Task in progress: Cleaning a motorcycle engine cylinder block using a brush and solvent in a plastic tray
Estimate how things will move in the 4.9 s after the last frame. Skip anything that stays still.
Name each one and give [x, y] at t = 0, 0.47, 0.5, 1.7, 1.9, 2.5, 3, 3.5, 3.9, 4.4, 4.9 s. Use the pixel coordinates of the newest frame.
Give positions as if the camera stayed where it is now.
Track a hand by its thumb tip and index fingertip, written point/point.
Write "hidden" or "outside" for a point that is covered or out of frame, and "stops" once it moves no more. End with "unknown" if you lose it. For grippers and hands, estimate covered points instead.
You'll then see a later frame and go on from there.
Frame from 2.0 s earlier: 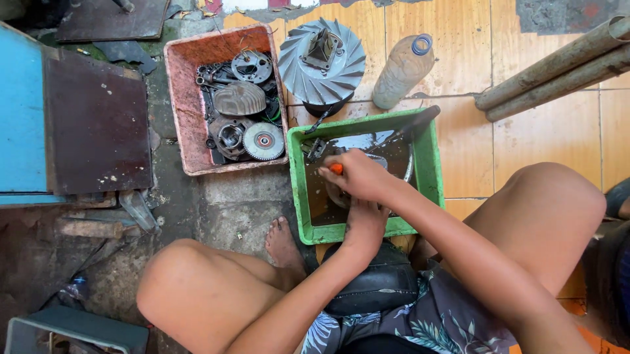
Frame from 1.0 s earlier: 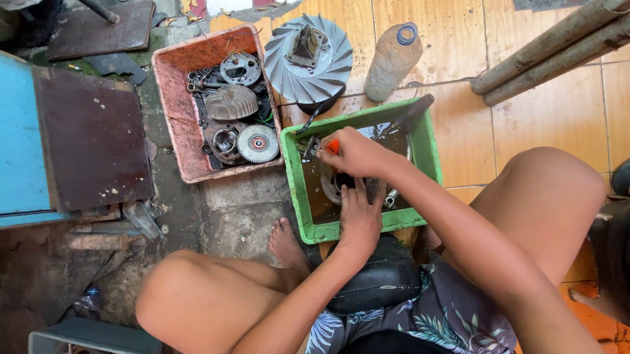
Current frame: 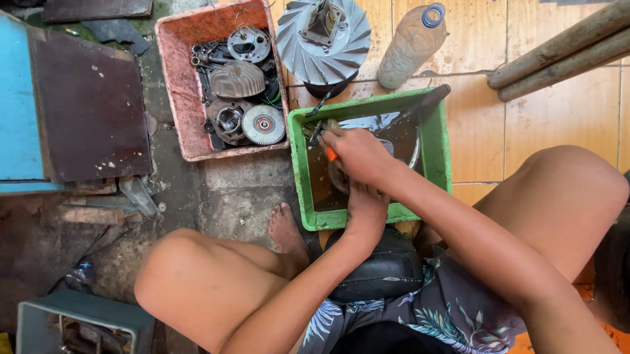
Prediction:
paintbrush with orange-tipped handle: [331, 149] [334, 159] [337, 156] [334, 164] [337, 178] [340, 183] [322, 178] [323, 156] [329, 154] [318, 144] [325, 173]
left hand: [380, 197]/[383, 182] [377, 206]/[390, 173] [377, 207]/[390, 174] [383, 201]/[387, 182] [382, 204]/[385, 185] [384, 204]/[386, 181] [379, 200]/[392, 171] [379, 199]/[388, 166] [398, 189]/[393, 166] [388, 207]/[392, 171] [386, 188]/[388, 180]
right hand: [332, 157]/[333, 149] [331, 165]/[334, 165] [335, 158]/[337, 156] [334, 166]/[335, 160] [340, 176]/[330, 165] [336, 185]/[346, 180] [318, 186]/[334, 174] [327, 160]/[334, 151] [324, 169]/[334, 162] [324, 150]/[330, 139] [320, 184]/[333, 174]

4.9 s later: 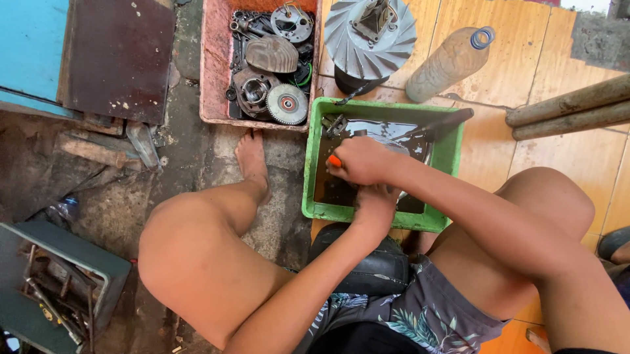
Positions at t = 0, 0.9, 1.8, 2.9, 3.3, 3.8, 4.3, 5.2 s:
paintbrush with orange-tipped handle: [338, 162] [340, 163] [349, 134] [384, 119] [385, 125] [379, 128] [375, 124] [385, 126]
left hand: [390, 192]/[394, 185] [388, 208]/[395, 177] [346, 225]/[381, 202] [354, 213]/[377, 180] stops
right hand: [331, 172]/[345, 165] [341, 167]/[350, 161] [346, 139]/[356, 135] [389, 125]/[398, 122] [385, 132]/[396, 131] [374, 133]/[382, 129] [365, 130]/[362, 125] [387, 135]/[385, 131]

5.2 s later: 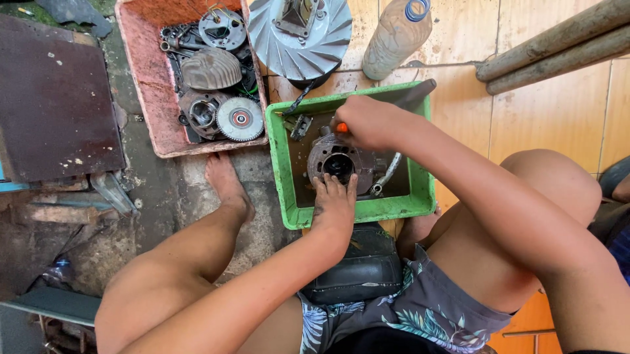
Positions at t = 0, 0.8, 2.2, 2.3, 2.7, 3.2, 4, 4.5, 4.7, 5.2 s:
paintbrush with orange-tipped handle: [343, 129] [337, 133] [336, 134] [337, 134] [338, 133] [354, 135] [387, 163] [405, 166] [398, 175] [398, 150]
left hand: [335, 216]/[352, 178] [335, 215]/[352, 178] [335, 215]/[352, 177] [333, 216]/[352, 178] [334, 216]/[353, 177] [336, 218]/[351, 178] [356, 200]/[343, 182] [354, 182]/[342, 184] [352, 183]/[341, 182] [336, 196]/[341, 183]
right hand: [346, 139]/[344, 133] [338, 144]/[341, 139] [339, 139]/[344, 135] [344, 138]/[348, 133] [332, 142]/[338, 138] [359, 142]/[360, 140] [376, 171]/[374, 169] [393, 174]/[387, 171] [391, 183]/[385, 182] [393, 157]/[388, 152]

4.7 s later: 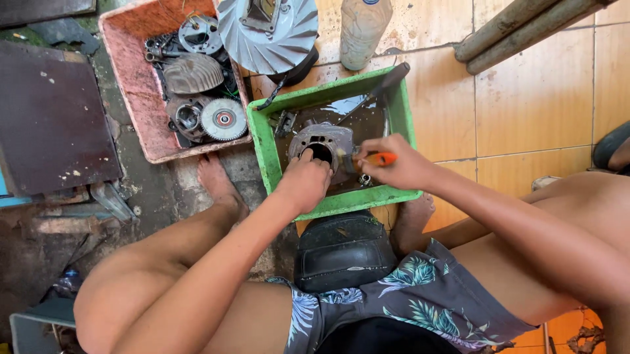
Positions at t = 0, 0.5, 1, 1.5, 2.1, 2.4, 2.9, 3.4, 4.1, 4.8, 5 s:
paintbrush with orange-tipped handle: [368, 159] [366, 134] [363, 156] [366, 167] [364, 173] [359, 189] [357, 208] [356, 191] [372, 135] [347, 107] [341, 109]
left hand: [331, 173]/[322, 174] [316, 187]/[321, 174] [315, 204]/[325, 169] [313, 200]/[323, 171] [308, 202]/[322, 172] [306, 205]/[321, 174] [304, 205]/[320, 174] [309, 197]/[320, 169] [319, 209]/[327, 166] [324, 193]/[327, 163] [320, 201]/[327, 166]
right hand: [362, 167]/[356, 166] [361, 141]/[356, 137] [356, 165]/[351, 168] [373, 178]/[361, 170] [373, 183]/[356, 177] [363, 198]/[348, 193] [364, 215]/[352, 211] [362, 200]/[351, 194] [363, 145]/[362, 138] [337, 107]/[342, 109] [336, 103]/[334, 104]

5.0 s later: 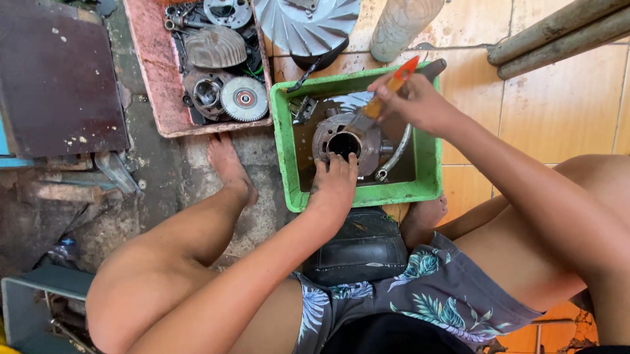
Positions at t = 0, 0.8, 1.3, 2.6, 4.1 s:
paintbrush with orange-tipped handle: [381, 97] [356, 80] [295, 111] [283, 164] [350, 162]
left hand: [340, 192]/[351, 156] [342, 191]/[354, 155] [353, 193]/[357, 160] [400, 192]/[374, 165] [362, 169]/[339, 129]
right hand: [378, 91]/[373, 91] [346, 63]/[347, 75] [284, 111]/[286, 117] [278, 177]/[284, 175] [348, 177]/[345, 170]

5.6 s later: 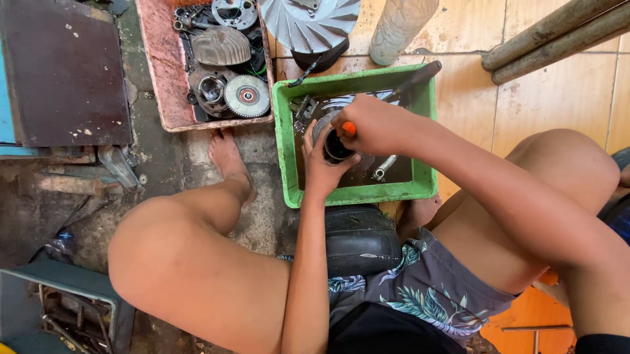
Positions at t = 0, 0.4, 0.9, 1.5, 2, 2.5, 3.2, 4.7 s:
paintbrush with orange-tipped handle: [346, 132] [358, 135] [355, 141] [348, 119] [327, 120] [321, 122] [307, 134] [339, 113]
right hand: [346, 140]/[344, 137] [341, 150]/[342, 146] [348, 146]/[341, 147] [328, 139]/[339, 130] [321, 137]/[329, 123] [318, 140]/[327, 125] [322, 144]/[324, 133] [331, 125]/[346, 129]

